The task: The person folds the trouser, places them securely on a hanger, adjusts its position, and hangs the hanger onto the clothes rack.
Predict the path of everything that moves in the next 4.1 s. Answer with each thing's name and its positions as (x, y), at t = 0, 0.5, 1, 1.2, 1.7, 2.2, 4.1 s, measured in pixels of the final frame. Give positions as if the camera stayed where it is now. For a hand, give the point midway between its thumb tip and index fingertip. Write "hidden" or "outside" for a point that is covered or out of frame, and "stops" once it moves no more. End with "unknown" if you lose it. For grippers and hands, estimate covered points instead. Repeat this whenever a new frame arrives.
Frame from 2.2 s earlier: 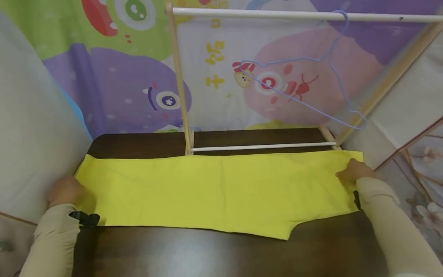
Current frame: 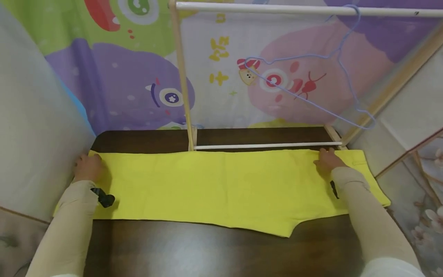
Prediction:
left hand: (102, 159) (147, 165) (140, 172) (128, 173) (123, 173) (121, 174) (138, 179)
right hand: (310, 155) (274, 167) (316, 175) (320, 176) (321, 175) (321, 176) (312, 176)

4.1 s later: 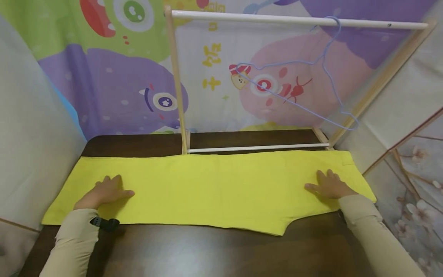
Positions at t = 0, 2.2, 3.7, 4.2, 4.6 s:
right hand: (303, 176) (275, 162) (303, 162) (305, 163) (311, 170)

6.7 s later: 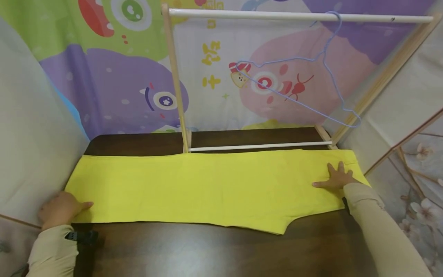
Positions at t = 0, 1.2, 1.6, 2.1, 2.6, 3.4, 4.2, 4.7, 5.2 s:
left hand: (86, 200) (84, 199) (72, 196) (76, 190) (83, 187) (98, 192) (94, 194) (93, 194) (91, 189)

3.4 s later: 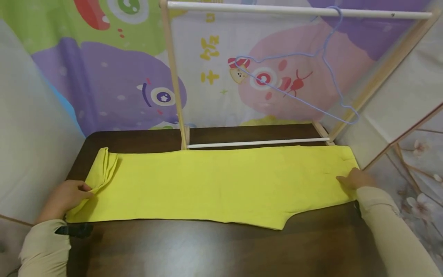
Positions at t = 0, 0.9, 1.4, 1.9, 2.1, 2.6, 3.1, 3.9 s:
left hand: (95, 190) (91, 192) (90, 192) (88, 187) (85, 186) unknown
right hand: (336, 178) (333, 179) (321, 168) (293, 167) stops

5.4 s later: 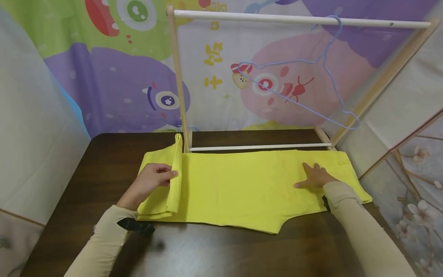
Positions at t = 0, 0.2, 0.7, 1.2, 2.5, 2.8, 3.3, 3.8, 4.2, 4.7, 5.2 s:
yellow trousers: (237, 189) (240, 189) (246, 188) (248, 189) (250, 189) stops
left hand: (178, 171) (187, 170) (210, 170) (223, 168) (226, 171) (227, 171) (229, 171) (231, 172) (233, 173) (238, 175) (238, 178)

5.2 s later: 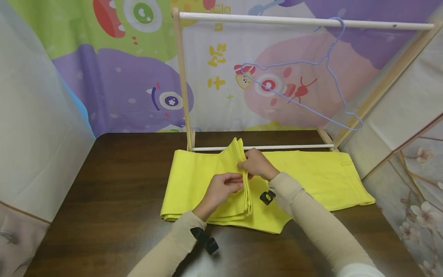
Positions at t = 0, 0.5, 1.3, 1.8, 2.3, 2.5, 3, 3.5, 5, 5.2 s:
yellow trousers: (255, 189) (255, 188) (255, 184) (257, 183) (260, 183) (260, 183) (260, 183) (255, 184) (213, 196) (213, 196)
left hand: (241, 177) (237, 186) (207, 200) (194, 200) (180, 198) (174, 197) (172, 196) (167, 193) (122, 210) (122, 210)
right hand: (237, 166) (238, 158) (244, 151) (249, 150) (258, 149) (261, 152) (259, 154) (253, 153) (205, 165) (205, 164)

